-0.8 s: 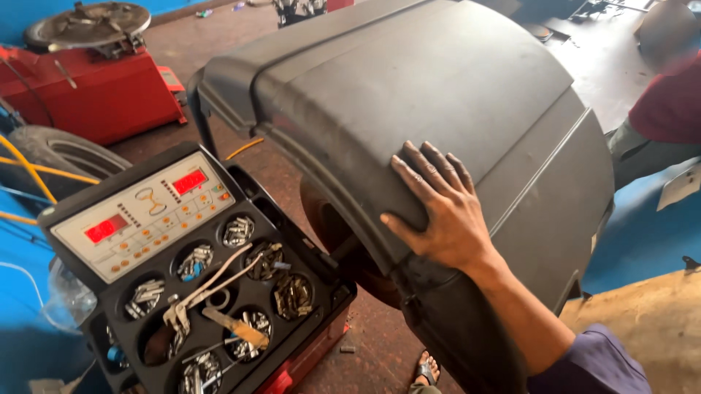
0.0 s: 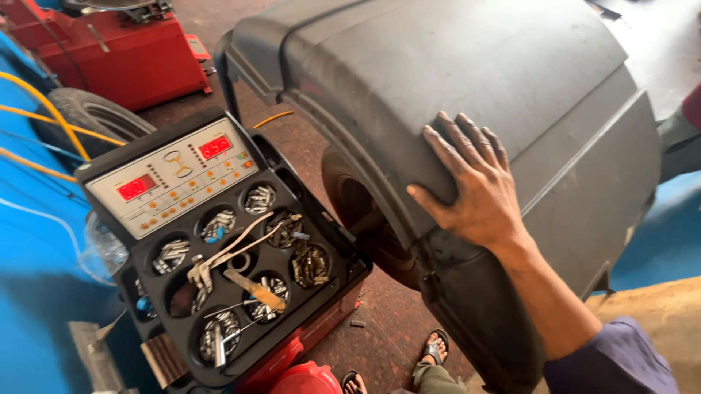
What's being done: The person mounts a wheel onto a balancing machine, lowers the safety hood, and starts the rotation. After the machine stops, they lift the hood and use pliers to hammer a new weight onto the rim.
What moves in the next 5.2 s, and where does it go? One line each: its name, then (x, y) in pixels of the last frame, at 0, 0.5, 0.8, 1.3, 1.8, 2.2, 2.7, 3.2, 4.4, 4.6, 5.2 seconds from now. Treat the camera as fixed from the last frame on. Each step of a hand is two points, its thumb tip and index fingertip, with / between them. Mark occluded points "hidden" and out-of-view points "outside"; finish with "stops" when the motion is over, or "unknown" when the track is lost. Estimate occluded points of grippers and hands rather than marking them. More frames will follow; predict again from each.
dark grey plastic safety hood: (466, 131) (467, 130) (473, 131) (474, 135) (462, 132) (464, 133) (465, 136) (459, 133) (441, 118) stops
right hand: (409, 190)/(430, 128) (411, 189)/(430, 128) (412, 189)/(432, 131) (407, 188)/(427, 129) (403, 187)/(422, 130) (404, 185)/(421, 130) (403, 184)/(420, 128) (400, 181)/(417, 123) stops

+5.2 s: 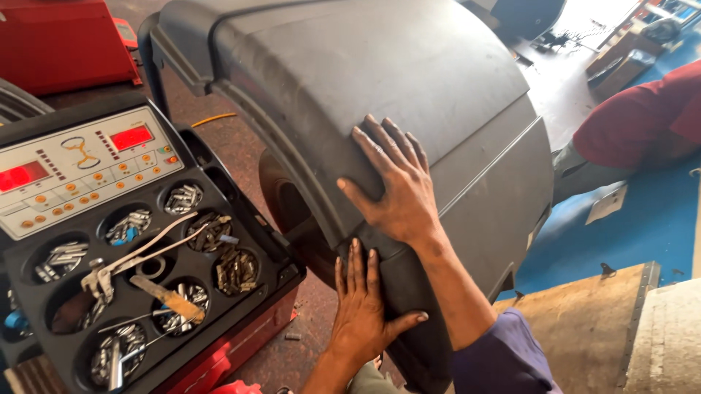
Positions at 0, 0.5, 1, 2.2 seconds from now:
dark grey plastic safety hood: (381, 129) (386, 132) (391, 140) (396, 143)
left hand: (424, 321)/(365, 251) (422, 318)/(357, 256) (419, 318)/(355, 259) (412, 316)/(367, 322)
right hand: (339, 184)/(358, 128) (336, 182)/(354, 127) (339, 179)/(357, 126) (352, 209)/(373, 147)

